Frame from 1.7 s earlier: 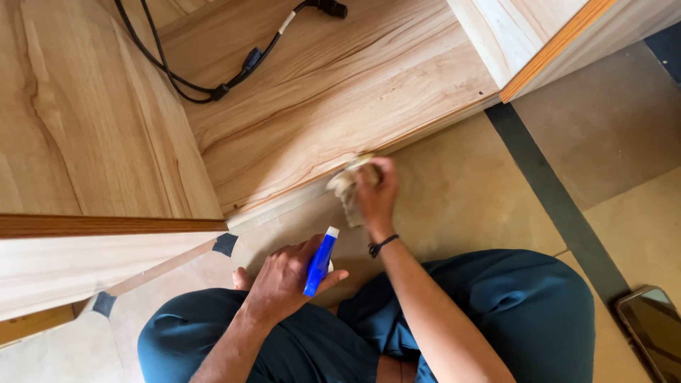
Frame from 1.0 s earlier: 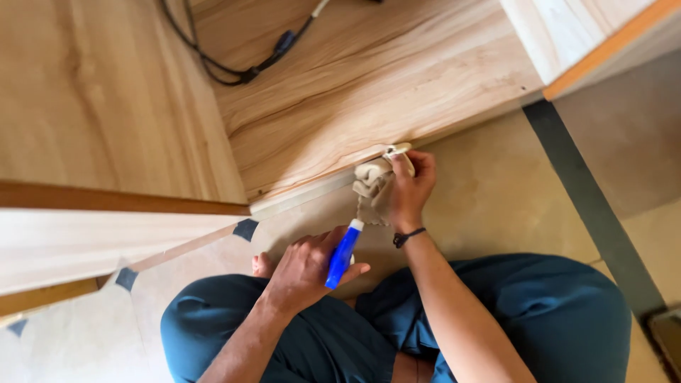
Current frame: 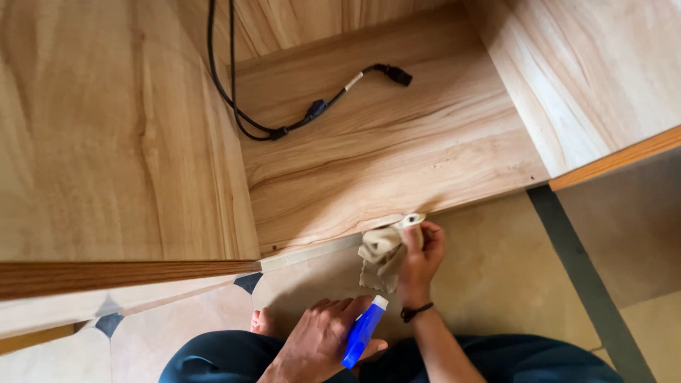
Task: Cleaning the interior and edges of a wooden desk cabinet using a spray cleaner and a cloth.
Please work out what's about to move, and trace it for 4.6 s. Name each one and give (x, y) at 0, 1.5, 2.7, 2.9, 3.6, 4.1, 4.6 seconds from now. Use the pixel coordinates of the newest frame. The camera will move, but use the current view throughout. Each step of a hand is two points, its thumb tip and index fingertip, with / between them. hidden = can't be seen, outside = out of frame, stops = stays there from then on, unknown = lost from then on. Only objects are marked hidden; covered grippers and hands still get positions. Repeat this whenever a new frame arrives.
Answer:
spray bottle with blue trigger head: (362, 335) (342, 301) outside outside (263, 337) (246, 341) (246, 341)
beige cleaning cloth: (384, 250) (384, 246) (377, 344) (403, 345) (318, 295) (268, 272) (270, 275)
left hand: (383, 348)/(371, 301) (364, 321)/(349, 282) outside outside (282, 339)/(251, 332) (264, 341)/(223, 333) (264, 336)/(227, 331)
right hand: (408, 228)/(414, 224) (415, 224)/(417, 221) (410, 351)/(377, 326) (430, 359)/(405, 325) (319, 293)/(323, 273) (274, 255)/(281, 252) (276, 258)/(281, 256)

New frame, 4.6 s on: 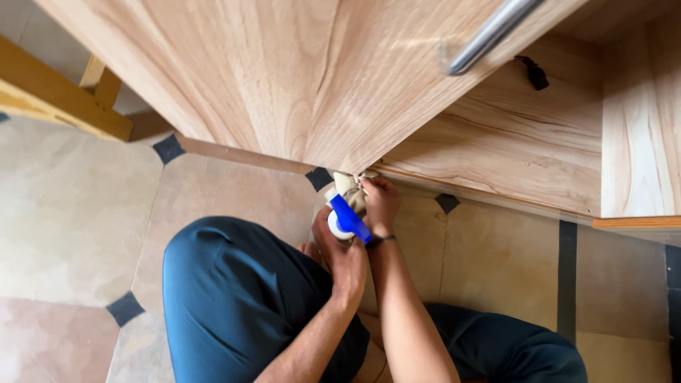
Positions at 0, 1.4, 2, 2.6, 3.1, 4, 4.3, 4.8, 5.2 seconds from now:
spray bottle with blue trigger head: (344, 223) (350, 225) (359, 227) (372, 236) (376, 240) (377, 240) (373, 239) (384, 239) (395, 240)
beige cleaning cloth: (349, 189) (369, 198) (378, 201) (388, 202) (385, 206) (406, 210) (401, 212) (400, 214) (414, 213)
left hand: (362, 226)/(331, 207) (370, 232)/(342, 209) (378, 237)/(352, 209) (387, 249)/(372, 221) (393, 252)/(380, 222) (395, 256)/(372, 225) (389, 254)/(365, 223) (406, 254)/(381, 225) (417, 253)/(394, 223)
right hand: (365, 177)/(368, 178) (398, 186)/(403, 188) (410, 191)/(415, 194) (418, 194)/(421, 196) (418, 195)/(419, 196) (443, 198)/(445, 200) (439, 199)/(441, 202) (437, 203)/(439, 204) (451, 205)/(453, 204)

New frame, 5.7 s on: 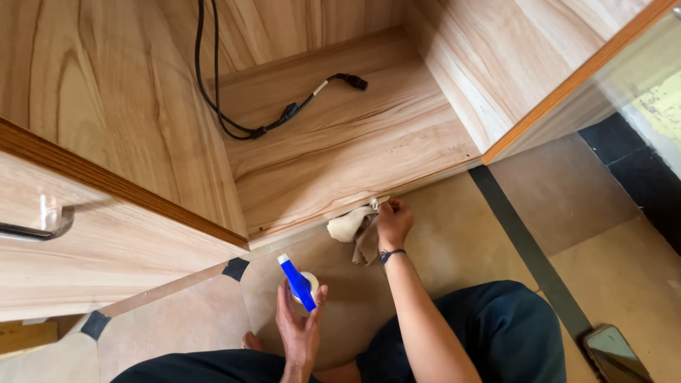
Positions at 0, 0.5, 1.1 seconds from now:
spray bottle with blue trigger head: (301, 288) (304, 297) (347, 343)
beige cleaning cloth: (356, 230) (387, 249) (376, 279)
left hand: (323, 290)/(299, 276) (330, 302)/(289, 278) (369, 348)/(353, 307)
right hand: (383, 204)/(386, 203) (399, 228)/(398, 222) (387, 251)/(377, 244)

